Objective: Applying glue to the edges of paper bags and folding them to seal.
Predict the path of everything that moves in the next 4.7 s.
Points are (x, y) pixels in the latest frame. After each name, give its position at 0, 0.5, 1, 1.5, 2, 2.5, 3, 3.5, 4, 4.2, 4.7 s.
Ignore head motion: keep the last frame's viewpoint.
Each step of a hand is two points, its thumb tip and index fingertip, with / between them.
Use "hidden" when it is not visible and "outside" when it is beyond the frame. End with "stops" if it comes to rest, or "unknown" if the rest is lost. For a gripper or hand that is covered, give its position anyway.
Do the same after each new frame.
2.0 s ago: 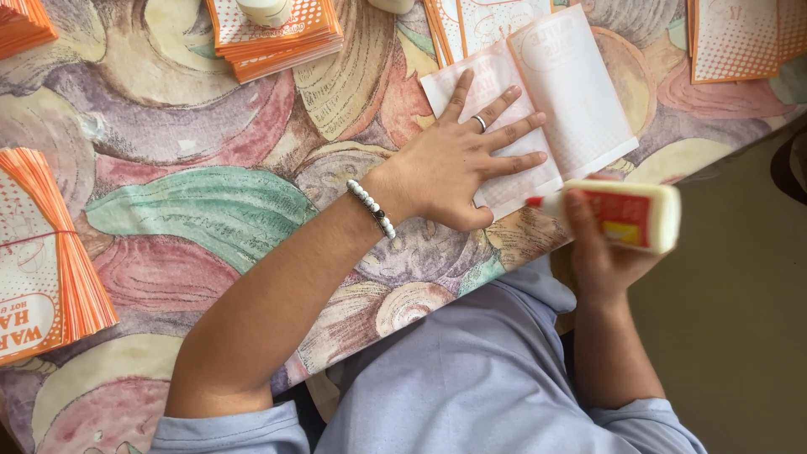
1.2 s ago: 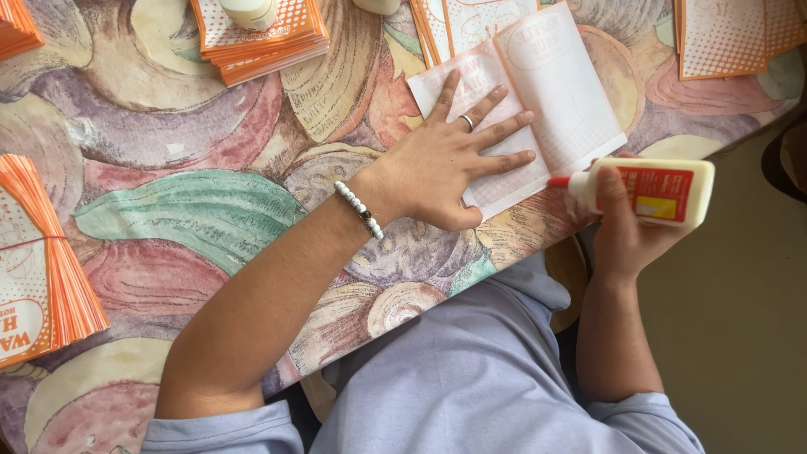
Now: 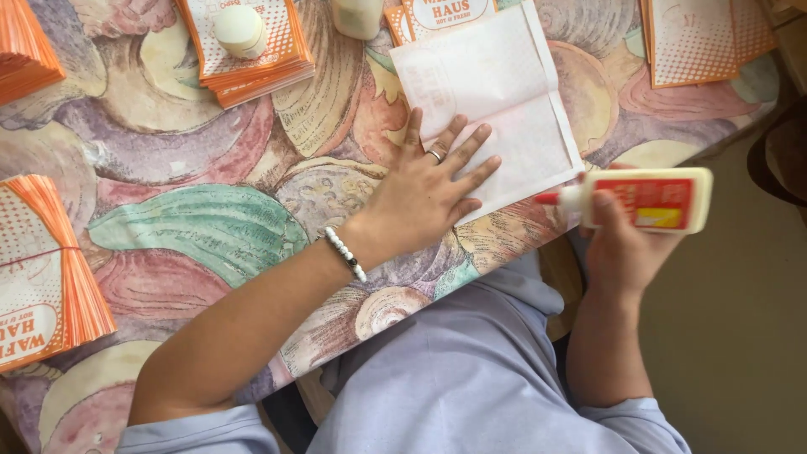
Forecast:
white glue bottle with red nozzle: (637, 201) (523, 221) (520, 223) (506, 227) (537, 213) (572, 203) (631, 184) (655, 178) (652, 183) (649, 181) (667, 146)
left hand: (487, 203)/(502, 161) (465, 209)/(492, 173) (464, 208)/(491, 173) (464, 207)/(490, 174) (462, 208)/(491, 173) (461, 209)/(492, 172) (461, 208)/(492, 172) (459, 209)/(490, 171) (459, 210)/(489, 172) (459, 210)/(489, 172) (440, 200)/(469, 182)
right hand: (600, 187)/(620, 169) (497, 208)/(514, 199) (501, 206)/(520, 197) (486, 212)/(501, 205) (521, 195)/(541, 189) (553, 189)/(626, 167) (616, 163)/(634, 165) (645, 159)/(661, 161) (644, 160)/(653, 162) (639, 155)/(653, 157) (677, 117)/(770, 122)

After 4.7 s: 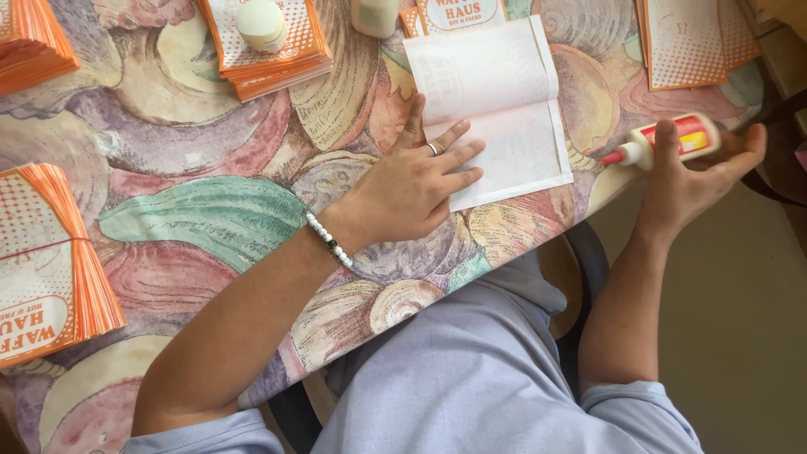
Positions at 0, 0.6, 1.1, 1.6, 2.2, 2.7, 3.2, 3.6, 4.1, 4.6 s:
orange and white Waffle Haus paper bag: (488, 111) (496, 125) (509, 186) (487, 241) (528, 160) (525, 168) (492, 188) (490, 133) (513, 187) (513, 164)
left hand: (451, 195)/(479, 178) (468, 199)/(465, 188) (427, 70)/(434, 77) (478, 185)/(485, 167) (477, 149)/(480, 126) (485, 154)/(486, 126) (480, 152)/(482, 140) (405, 88)/(414, 73) (469, 124)/(464, 112) (457, 112)/(452, 97)
right hand: (670, 120)/(755, 124) (523, 113)/(547, 40) (582, 192)/(559, 189) (558, 169)/(522, 206) (571, 141)/(688, 25) (562, 153)/(719, 49) (494, 162)/(508, 155) (513, 181)/(571, 83) (555, 206)/(629, 97) (605, 151)/(672, 100)

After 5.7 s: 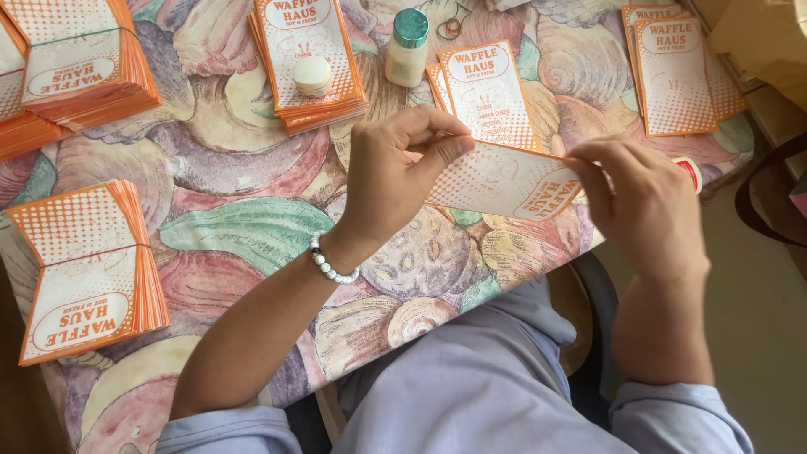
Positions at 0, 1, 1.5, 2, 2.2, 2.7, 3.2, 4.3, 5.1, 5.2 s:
white glue bottle with red nozzle: (683, 174) (683, 174) (683, 174) (683, 174) (683, 174) (683, 174) (683, 174) (683, 174) (770, 203) (777, 203)
orange and white Waffle Haus paper bag: (504, 179) (551, 126) (619, 119) (650, 62) (672, 36) (678, 75) stops
orange and white Waffle Haus paper bag: (488, 100) (488, 100) (488, 100) (488, 100) (488, 100) (532, 103) (549, 115) (526, 149) (520, 159) (521, 160)
left hand: (475, 140)/(468, 136) (452, 132)/(446, 121) (506, 160)/(507, 157) (476, 153)/(488, 129) (480, 189)/(483, 161) (490, 205)/(493, 166) (488, 187)/(490, 145) (481, 219)/(494, 198) (479, 225)/(510, 208) (479, 225)/(511, 208)
right hand: (572, 158)/(576, 159) (678, 159)/(665, 163) (611, 145)/(658, 121) (644, 69)/(682, 15) (641, 74)/(675, 49) (541, 142)/(569, 114) (577, 126)/(603, 97) (617, 228)/(655, 155) (736, 212)/(762, 198) outside

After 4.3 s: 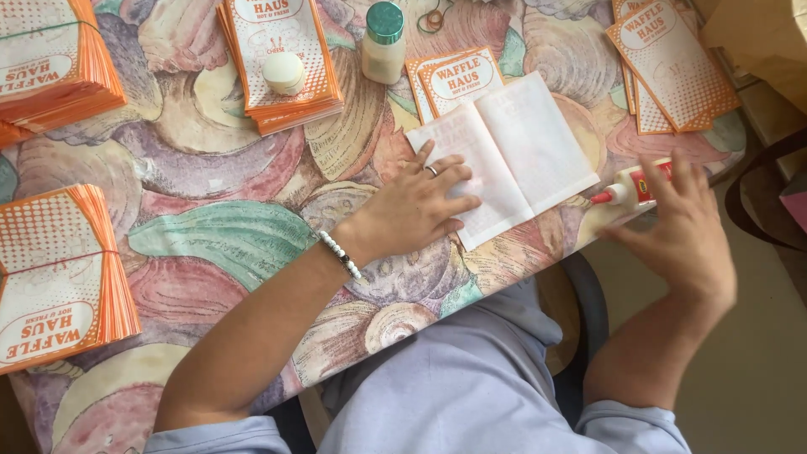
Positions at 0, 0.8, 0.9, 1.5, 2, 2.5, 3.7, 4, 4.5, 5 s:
white glue bottle with red nozzle: (641, 184) (760, 213) (767, 214) (520, 239) (544, 244) (540, 248) (595, 220) (553, 241) (589, 225) (594, 220)
left hand: (463, 225)/(476, 204) (460, 231)/(493, 214) (461, 231)/(494, 213) (462, 242)/(497, 215) stops
right hand: (602, 234)/(643, 158) (724, 219)/(751, 205) outside/(804, 195) (490, 241)/(519, 221) (511, 237)/(537, 225) (516, 234)/(538, 226) (582, 199)/(601, 200) (537, 224)/(558, 217) (579, 203)/(595, 205) (585, 202)/(599, 202)

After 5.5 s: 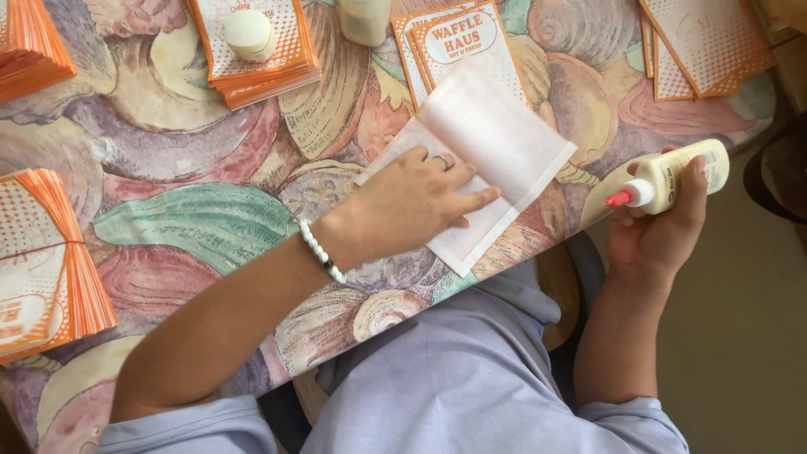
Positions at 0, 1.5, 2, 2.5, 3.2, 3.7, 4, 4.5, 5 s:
white glue bottle with red nozzle: (672, 178) (543, 232) (560, 228) (577, 219) (591, 212) (641, 189) (623, 195) (666, 180) (663, 144)
orange and white Waffle Haus paper bag: (469, 168) (478, 132) (478, 131) (477, 131) (479, 131) (477, 130) (478, 130) (476, 131) (478, 140)
left hand: (466, 225)/(500, 191) (466, 232)/(486, 186) (466, 235)/(488, 185) (463, 234)/(486, 185) (465, 233)/(488, 184) (463, 235)/(487, 184) (464, 236)/(486, 185) (462, 234)/(485, 187) (470, 227)/(482, 198)
right hand: (699, 163)/(666, 157) (522, 219)/(545, 208) (547, 205)/(576, 193) (567, 196)/(590, 194) (579, 193)/(608, 187) (638, 166)/(655, 171) (620, 174)/(640, 170) (664, 159)/(685, 177) (668, 109)/(763, 101)

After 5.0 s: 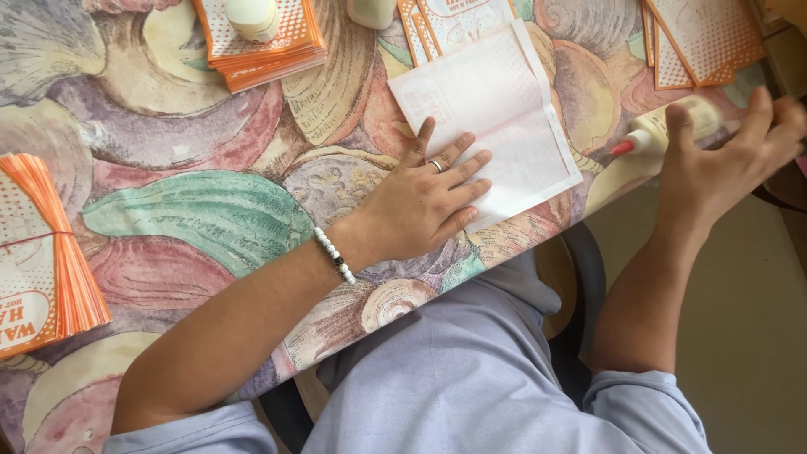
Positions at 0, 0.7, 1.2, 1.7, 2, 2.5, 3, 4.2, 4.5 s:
white glue bottle with red nozzle: (668, 130) (694, 130) stops
orange and white Waffle Haus paper bag: (485, 126) (483, 139) (515, 150) (486, 243) (522, 181) (508, 172) (493, 193) (470, 151) (474, 189)
left hand: (478, 214)/(488, 186) (473, 222)/(486, 197) (333, 19)/(377, 32) (501, 209)/(501, 183) (478, 174)/(460, 153) (481, 178)/(472, 111) (462, 146)/(457, 126) (394, 90)/(393, 71) (462, 151)/(457, 107)
right hand: (670, 97)/(758, 89) (527, 128)/(527, 74) (568, 176)/(581, 171) (559, 199)/(535, 112) (578, 210)/(633, 30) (532, 150)/(652, 39) (541, 156)/(655, 50) (479, 188)/(506, 117) (505, 209)/(511, 129)

